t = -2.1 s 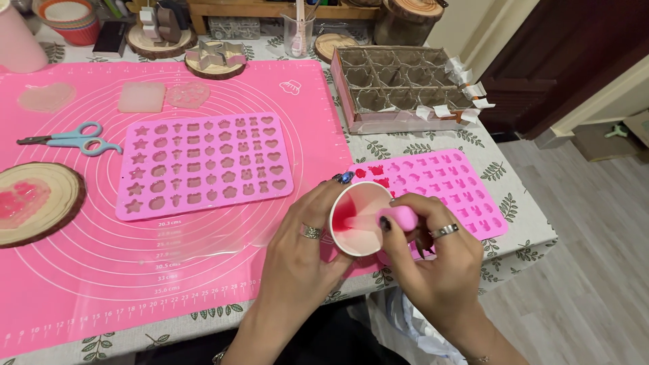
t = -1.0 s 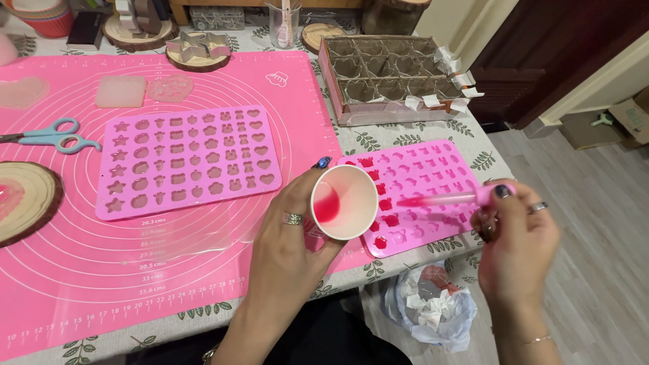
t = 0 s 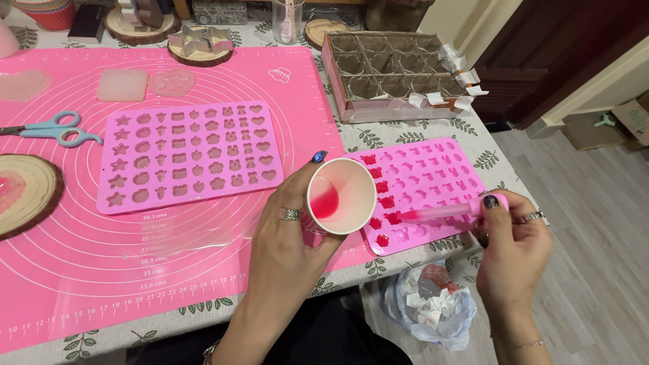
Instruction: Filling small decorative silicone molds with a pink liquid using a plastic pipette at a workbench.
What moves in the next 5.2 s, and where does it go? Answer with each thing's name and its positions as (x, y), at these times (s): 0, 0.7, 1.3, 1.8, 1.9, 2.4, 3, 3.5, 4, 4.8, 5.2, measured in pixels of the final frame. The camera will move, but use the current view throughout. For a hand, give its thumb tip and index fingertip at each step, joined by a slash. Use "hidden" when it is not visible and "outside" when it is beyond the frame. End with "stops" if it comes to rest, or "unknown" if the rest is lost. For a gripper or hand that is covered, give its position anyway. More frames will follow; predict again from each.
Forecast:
plastic pipette with pink bulb: (453, 210) (458, 215) (462, 223) (465, 220) (471, 213) (370, 203) (381, 200) (473, 201) (458, 224) (463, 225) (464, 224)
left hand: (349, 227)/(315, 164) (348, 226)/(313, 163) (349, 228)/(317, 168) (350, 228)/(318, 169) (351, 230)/(318, 168) (348, 233)/(324, 176) (353, 236)/(323, 174) (351, 227)/(320, 168) stops
right hand: (493, 201)/(485, 199) (499, 205)/(490, 204) (499, 211)/(495, 207) (501, 208)/(498, 203) (507, 203)/(505, 199) (382, 196)/(390, 190) (389, 199)/(401, 186) (529, 198)/(519, 190) (501, 216)/(493, 212) stops

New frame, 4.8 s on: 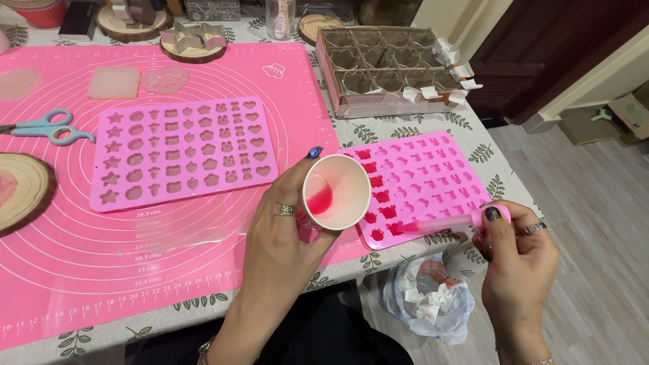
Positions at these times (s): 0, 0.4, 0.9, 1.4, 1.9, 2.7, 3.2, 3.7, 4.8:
white paper cup: (335, 194) (335, 193) (335, 193) (341, 198) (349, 212) (352, 212) (365, 177) (358, 146) (331, 149)
plastic pipette with pink bulb: (456, 221) (457, 221) (460, 219) (466, 184) (375, 211) (380, 210) (429, 168) (463, 124) (446, 135)
left hand: (345, 223)/(310, 159) (343, 222)/(310, 160) (343, 222)/(310, 160) (346, 227)/(316, 165) (351, 234)/(331, 179) (350, 235)/(330, 179) (374, 213)/(335, 140) (372, 179)/(331, 110) (346, 179)/(303, 115)
right hand: (496, 214)/(488, 210) (497, 213)/(489, 209) (501, 210)/(492, 207) (523, 177)/(505, 176) (387, 209)/(397, 201) (390, 212)/(402, 200) (487, 154)/(471, 152) (511, 112)/(500, 127) (482, 125)/(476, 126)

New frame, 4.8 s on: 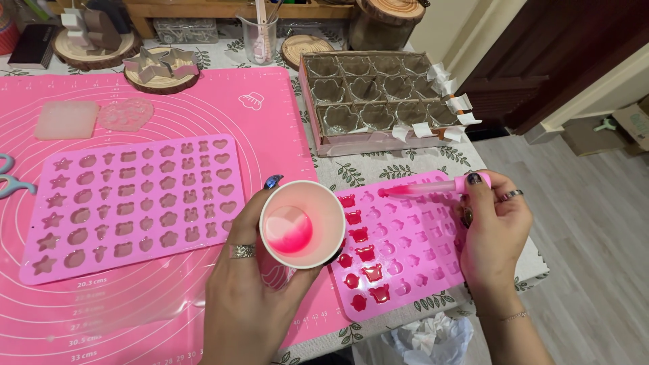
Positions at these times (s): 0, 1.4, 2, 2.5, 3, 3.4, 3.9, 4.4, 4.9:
white paper cup: (301, 226) (301, 227) (300, 228) (305, 233) (321, 254) (319, 257) (324, 260) (325, 253) (314, 239)
plastic pipette with pink bulb: (437, 187) (441, 200) (444, 204) (450, 191) (353, 244) (352, 252) (357, 258) (383, 229) (458, 208)
left hand: (320, 258)/(267, 189) (321, 259)/(269, 190) (322, 262)/(269, 188) (325, 266)/(272, 194) (329, 276)/(298, 217) (324, 277)/(297, 219) (322, 278)/(301, 225) (335, 276)/(291, 217) (327, 267)/(279, 203)
right hand: (477, 179)/(471, 178) (482, 194)/(475, 190) (483, 197)/(478, 195) (496, 189)/(489, 189) (369, 241)/(380, 234) (366, 252)/(376, 240) (367, 269)/(386, 246) (440, 226)/(433, 213) (507, 203)/(499, 203)

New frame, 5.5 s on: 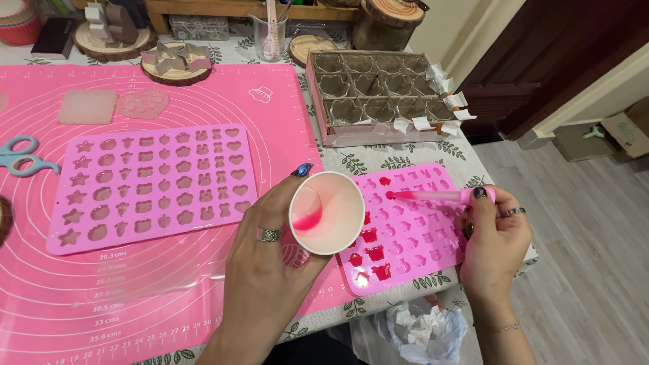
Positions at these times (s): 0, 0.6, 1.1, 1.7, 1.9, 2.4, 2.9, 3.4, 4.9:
white paper cup: (324, 215) (323, 215) (323, 215) (323, 215) (323, 214) (324, 215) (325, 216) (326, 216) (342, 232)
plastic pipette with pink bulb: (445, 196) (445, 196) (445, 194) (447, 194) (450, 201) (454, 208) (454, 209) (462, 203) (418, 217)
left hand: (335, 245)/(297, 180) (335, 245)/(295, 177) (335, 244)/(293, 181) (334, 245)/(293, 180) (335, 244)/(293, 180) (334, 244)/(295, 180) (334, 245)/(297, 179) (334, 245)/(297, 179) (343, 255)/(319, 197)
right hand: (483, 193)/(476, 194) (484, 193)/(477, 194) (483, 192)/(475, 193) (487, 192)/(480, 192) (491, 199)/(484, 199) (489, 203)/(487, 200) (486, 203)/(486, 199) (500, 202)/(495, 202) (474, 219)/(462, 210)

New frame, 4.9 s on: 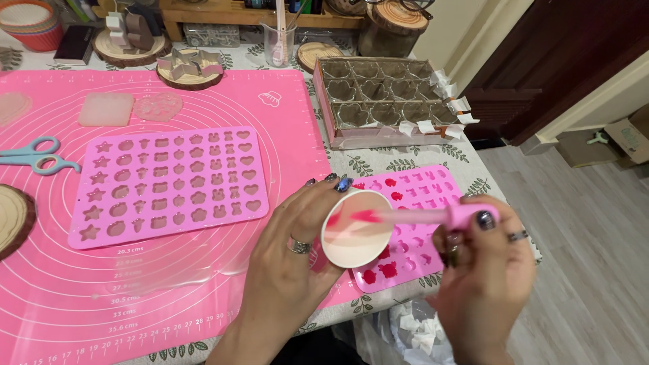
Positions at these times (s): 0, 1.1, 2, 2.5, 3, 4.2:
plastic pipette with pink bulb: (426, 216) (461, 210) (461, 210) (469, 227) (469, 228) (392, 238)
left hand: (353, 253)/(331, 194) (353, 249)/(328, 188) (352, 248)/(327, 189) (351, 249)/(327, 189) (353, 248)/(327, 190) (349, 258)/(353, 207)
right hand: (482, 218)/(469, 209) (500, 208)/(494, 206) (501, 208)/(494, 207) (507, 225)/(508, 220) (503, 225)/(506, 218) (398, 239)/(410, 231)

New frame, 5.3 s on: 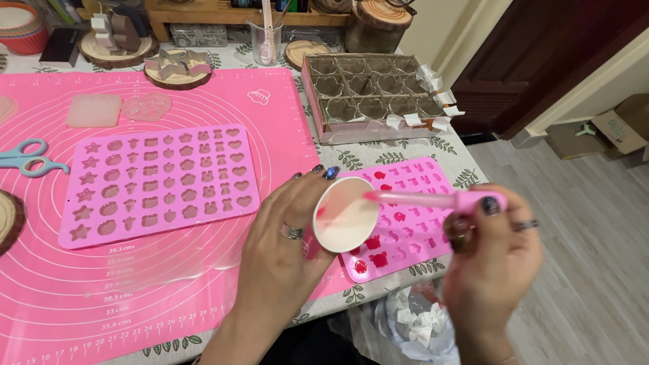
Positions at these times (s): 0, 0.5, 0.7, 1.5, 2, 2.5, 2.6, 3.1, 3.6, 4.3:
plastic pipette with pink bulb: (436, 200) (456, 214) (455, 214) (454, 213) (407, 229) (375, 226) (376, 226) (407, 214) (462, 206) (455, 213)
left hand: (340, 238)/(319, 182) (335, 236)/(314, 177) (336, 233)/(312, 177) (337, 236)/(314, 177) (339, 238)/(318, 183) (335, 247)/(341, 200) (335, 250)/(340, 205) (346, 245)/(319, 188) (343, 237)/(312, 179) (343, 236)/(309, 176)
right hand: (486, 204)/(475, 199) (496, 212)/(495, 208) (490, 211)/(489, 207) (489, 207)/(491, 205) (444, 229)/(454, 230) (382, 231)/(394, 221) (381, 230)/(396, 220) (454, 220)/(453, 213) (501, 203)/(500, 199) (489, 208)/(492, 203)

